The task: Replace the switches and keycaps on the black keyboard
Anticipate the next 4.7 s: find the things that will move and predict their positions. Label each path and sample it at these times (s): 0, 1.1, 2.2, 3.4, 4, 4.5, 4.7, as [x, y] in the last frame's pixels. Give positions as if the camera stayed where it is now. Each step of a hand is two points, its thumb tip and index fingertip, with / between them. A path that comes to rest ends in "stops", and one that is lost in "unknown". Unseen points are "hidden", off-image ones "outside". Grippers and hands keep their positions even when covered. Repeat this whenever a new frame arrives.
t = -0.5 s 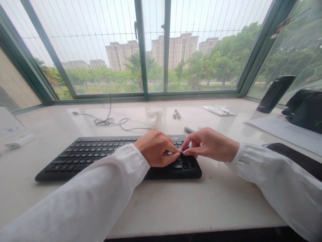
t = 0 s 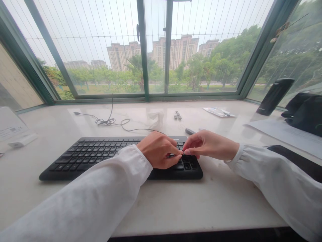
left hand: [180, 157]/[180, 160] [180, 157]/[183, 158] [183, 154]/[171, 161] [181, 155]/[174, 159] [182, 155]/[176, 157] [164, 133]/[160, 136] [164, 133]/[160, 136]
right hand: [186, 155]/[184, 154] [185, 154]/[184, 152] [182, 154]/[185, 153] [183, 152]/[186, 152] [188, 130]/[191, 132] [180, 114]/[181, 115] [176, 113]/[176, 114]

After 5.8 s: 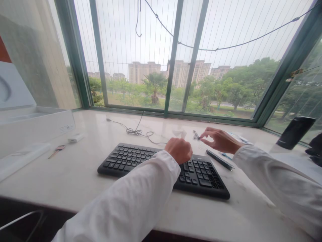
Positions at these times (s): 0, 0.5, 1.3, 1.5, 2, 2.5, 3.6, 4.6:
small black keycap: [199, 138] [217, 156] [213, 165] [213, 164] [214, 170] [213, 176] stops
left hand: [191, 148]/[185, 151] [198, 152]/[191, 157] [212, 166]/[210, 163] [213, 166]/[211, 163] [215, 173]/[213, 170] [211, 176]/[212, 177] [211, 178]/[213, 180] [209, 178]/[211, 181]
right hand: [202, 139]/[201, 138] [221, 158]/[219, 157] [216, 167]/[214, 167] [217, 166]/[214, 166] [218, 174]/[215, 172] [218, 179]/[215, 177] [218, 181]/[216, 179] [218, 180]/[218, 179]

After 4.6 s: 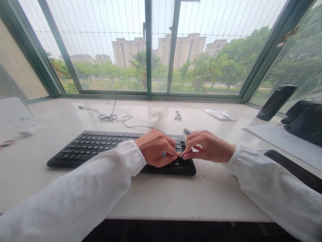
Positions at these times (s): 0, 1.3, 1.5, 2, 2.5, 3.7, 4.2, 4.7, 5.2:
left hand: [175, 157]/[179, 160] [175, 160]/[181, 161] [175, 160]/[181, 162] [176, 157]/[175, 160] [176, 157]/[170, 163] [175, 149]/[169, 152] [177, 158]/[179, 161] [178, 159]/[180, 162] [161, 131]/[157, 135]
right hand: [184, 159]/[186, 157] [186, 158]/[192, 160] [186, 159]/[189, 160] [184, 159]/[184, 158] [184, 159]/[184, 159] [186, 145]/[186, 145] [190, 131]/[188, 133] [190, 130]/[190, 132] [182, 121]/[183, 121]

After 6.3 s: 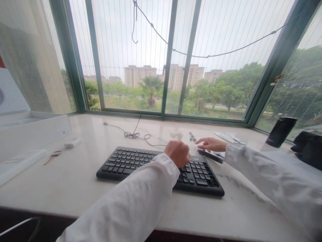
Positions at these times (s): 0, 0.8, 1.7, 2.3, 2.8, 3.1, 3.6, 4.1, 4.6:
gray metal screwdriver case: [210, 156] [199, 151] stops
small black keycap: [191, 139] [193, 138] [207, 153] [215, 174] [212, 173] [212, 173] [211, 182] stops
left hand: [188, 152]/[184, 153] [187, 151]/[183, 154] [195, 155]/[188, 159] [214, 173]/[217, 172] [214, 174]/[211, 173] [214, 176]/[210, 173] [213, 183]/[211, 182] [213, 184]/[210, 184] [210, 183]/[209, 186]
right hand: [198, 148]/[196, 145] [194, 139]/[193, 138] [210, 155]/[208, 151] [220, 180]/[216, 174] [217, 177]/[214, 174] [219, 175]/[213, 175] [217, 186]/[214, 184] [214, 186]/[216, 184] [215, 187]/[210, 181]

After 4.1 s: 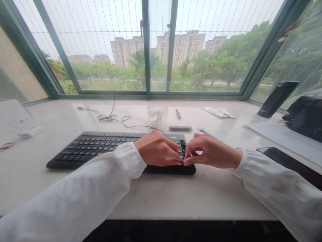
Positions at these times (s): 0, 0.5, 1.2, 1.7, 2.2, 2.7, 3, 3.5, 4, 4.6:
left hand: [182, 164]/[180, 163] [178, 164]/[179, 165] [179, 164]/[176, 166] [179, 161]/[165, 165] [179, 161]/[166, 165] [179, 163]/[166, 165] [179, 163]/[174, 167] [183, 164]/[176, 168] [183, 162]/[170, 167] [185, 163]/[171, 166]
right hand: [184, 165]/[188, 162] [184, 166]/[183, 159] [185, 166]/[187, 162] [185, 165]/[188, 163] [185, 165]/[188, 164] [185, 166]/[187, 165] [186, 150]/[188, 150] [187, 141]/[189, 142] [188, 137]/[191, 138] [193, 127]/[196, 128]

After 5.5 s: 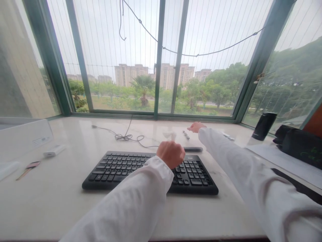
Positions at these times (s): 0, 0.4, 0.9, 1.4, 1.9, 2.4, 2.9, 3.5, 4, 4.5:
small black keycap: [184, 132] [184, 132] [185, 131] [199, 154] [201, 161] [200, 161] [199, 161] stops
left hand: [184, 148]/[176, 154] [184, 148]/[177, 154] [184, 149]/[177, 154] [188, 150]/[183, 152] [190, 159]/[199, 159] [186, 159]/[199, 160] [185, 159]/[199, 160] [187, 159]/[202, 160] [187, 160]/[201, 161] [188, 160]/[199, 161]
right hand: [187, 129]/[191, 130] [184, 132]/[185, 132] [186, 132]/[187, 134] [199, 154]/[203, 157] [201, 163]/[206, 162] [200, 163]/[204, 162] [200, 163]/[198, 162] stops

